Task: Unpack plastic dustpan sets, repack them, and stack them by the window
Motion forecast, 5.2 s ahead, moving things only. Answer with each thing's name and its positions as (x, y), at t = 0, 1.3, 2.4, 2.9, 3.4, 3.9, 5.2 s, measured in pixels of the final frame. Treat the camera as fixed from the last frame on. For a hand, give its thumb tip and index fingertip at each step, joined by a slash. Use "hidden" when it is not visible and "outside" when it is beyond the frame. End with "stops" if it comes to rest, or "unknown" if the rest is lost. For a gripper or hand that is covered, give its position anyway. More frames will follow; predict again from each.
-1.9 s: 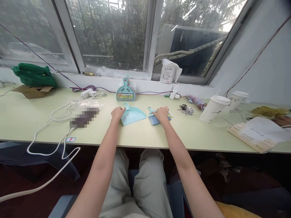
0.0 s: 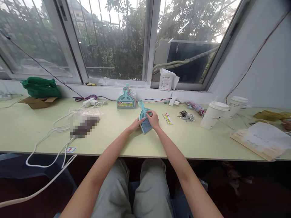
teal plastic dustpan: (145, 118) (138, 115) (140, 114) (145, 111) (144, 113) (142, 114) (141, 111)
small teal brush with blue bristles: (145, 121) (139, 116) (140, 113) (145, 111) (144, 113) (142, 114) (140, 111)
colorful paper label card: (167, 119) (146, 113) (142, 118) (147, 114) (147, 115) (144, 116) (143, 114)
clear plastic bag: (92, 114) (92, 114) (92, 114) (94, 114) (107, 117) (114, 119) hidden

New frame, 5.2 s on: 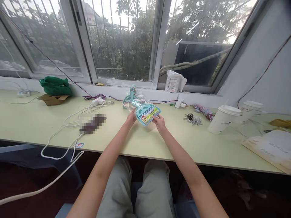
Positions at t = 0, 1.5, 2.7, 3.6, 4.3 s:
right hand: (152, 116)/(154, 114) (153, 113)/(154, 112) (154, 114)/(157, 111) (159, 110)/(156, 112) (153, 115)/(155, 112)

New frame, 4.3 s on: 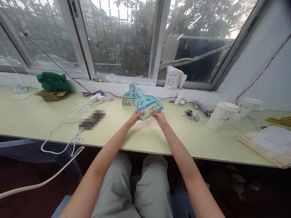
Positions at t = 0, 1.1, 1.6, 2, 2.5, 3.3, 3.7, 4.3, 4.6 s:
teal plastic dustpan: (148, 105) (141, 109) (146, 114) (148, 110) (134, 103) (131, 99) stops
small teal brush with blue bristles: (147, 105) (141, 108) (146, 113) (148, 110) (134, 103) (130, 98) stops
colorful paper label card: (150, 111) (142, 111) (146, 118) (147, 115) (132, 106) (128, 100) (128, 101) (127, 101) (130, 101)
clear plastic bag: (148, 107) (140, 110) (143, 115) (145, 112) (132, 101) (127, 96) (127, 96) (126, 96) (129, 96)
right hand: (152, 111)/(154, 109) (154, 114)/(149, 110) (154, 116)/(154, 113) (155, 114)/(157, 112) (141, 106)/(141, 105) (135, 101)/(139, 96) (135, 102)/(140, 95) (138, 100)/(141, 99) (142, 100)/(142, 100)

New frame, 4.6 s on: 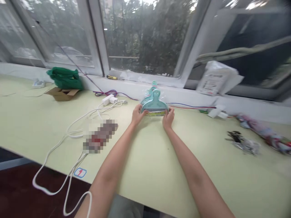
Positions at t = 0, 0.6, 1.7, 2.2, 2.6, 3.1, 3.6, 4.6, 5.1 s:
teal plastic dustpan: (155, 107) (172, 123) (177, 130) (188, 129) (171, 127) (179, 140) (178, 136) (183, 148) (190, 151)
small teal brush with blue bristles: (155, 106) (172, 123) (176, 129) (187, 128) (172, 128) (179, 139) (208, 142) (188, 149) (189, 148)
colorful paper label card: (155, 113) (182, 133) (188, 142) (196, 139) (192, 140) (262, 156) stops
clear plastic bag: (155, 107) (181, 134) (166, 135) (125, 129) stops
left hand: (148, 109)/(145, 107) (168, 125)/(165, 125) (160, 123)/(161, 125) (167, 126)/(168, 125) (164, 126)/(162, 124) (176, 134)/(177, 131) (167, 129)/(169, 126) (175, 144)/(170, 146) (177, 147)/(179, 147)
right hand: (168, 109)/(168, 108) (185, 137)/(181, 139) (188, 137)/(190, 133) (194, 135)/(198, 133) (200, 135)/(196, 138) (188, 135)/(185, 134) (213, 135)/(199, 135) (189, 141)/(188, 139) (181, 143)/(180, 142)

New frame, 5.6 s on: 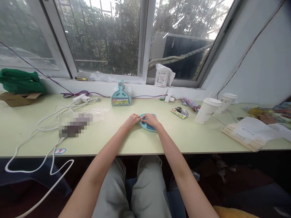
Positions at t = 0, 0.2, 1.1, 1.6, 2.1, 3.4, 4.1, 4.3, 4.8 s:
teal plastic dustpan: (148, 124) (146, 120) (131, 110) (134, 112) (134, 111) (144, 109) (150, 108) (148, 110) (142, 114)
small teal brush with blue bristles: (148, 123) (147, 121) (132, 110) (135, 113) (133, 110) (144, 109) (150, 107) (148, 109) (142, 113)
colorful paper label card: (179, 113) (179, 113) (147, 114) (149, 104) (136, 114) (146, 112) (152, 110) (150, 112) (145, 114)
clear plastic bag: (97, 114) (97, 114) (97, 114) (97, 114) (97, 114) (111, 116) (124, 114) (119, 113) (120, 114)
left hand: (138, 121)/(140, 123) (138, 115)/(141, 111) (128, 111)/(126, 109) (131, 110)/(129, 109) (134, 115)/(130, 110) (123, 118)/(122, 110) (130, 116)/(131, 110) (125, 117)/(129, 119) (125, 117)/(122, 116)
right hand: (142, 121)/(142, 120) (142, 115)/(143, 115) (149, 115)/(150, 114) (150, 107)/(149, 105) (136, 117)/(137, 112) (149, 112)/(152, 109) (154, 111)/(157, 108) (152, 112)/(154, 108) (148, 114)/(149, 112)

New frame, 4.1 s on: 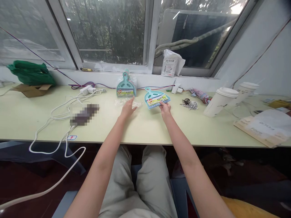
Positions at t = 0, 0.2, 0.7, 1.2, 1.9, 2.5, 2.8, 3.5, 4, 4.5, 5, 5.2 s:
teal plastic dustpan: (156, 99) (154, 100) (147, 105) (144, 105) (144, 98) (151, 93) (145, 95) (149, 94) (150, 96) (151, 94) (145, 95) (147, 96)
small teal brush with blue bristles: (156, 98) (153, 100) (147, 104) (143, 105) (144, 97) (150, 92) (145, 95) (149, 94) (149, 95) (150, 93) (145, 95) (147, 95)
colorful paper label card: (158, 101) (155, 102) (150, 105) (148, 105) (147, 100) (153, 96) (148, 99) (151, 99) (151, 100) (152, 97) (147, 99) (149, 100)
clear plastic bag: (128, 104) (124, 104) (125, 104) (126, 94) (137, 90) (149, 88) (144, 91) (147, 92) (148, 94) (150, 93) (145, 97) (147, 98)
left hand: (135, 107)/(136, 101) (130, 108)/(134, 110) (130, 108)/(127, 107) (128, 102)/(130, 101) (131, 94)/(122, 91) (146, 99)/(147, 96) (141, 97)/(140, 96) (145, 101)/(142, 96) (146, 102)/(143, 95) (147, 105)/(147, 99) (141, 100)/(139, 95) (142, 101)/(140, 95)
right hand: (160, 102)/(163, 99) (158, 103)/(160, 99) (153, 105)/(155, 103) (150, 106)/(151, 103) (150, 101)/(152, 99) (155, 97)/(157, 95) (151, 99)/(153, 97) (158, 97)/(159, 97) (162, 95)/(160, 97) (157, 97)/(159, 96) (151, 100)/(153, 98) (152, 99)/(154, 98)

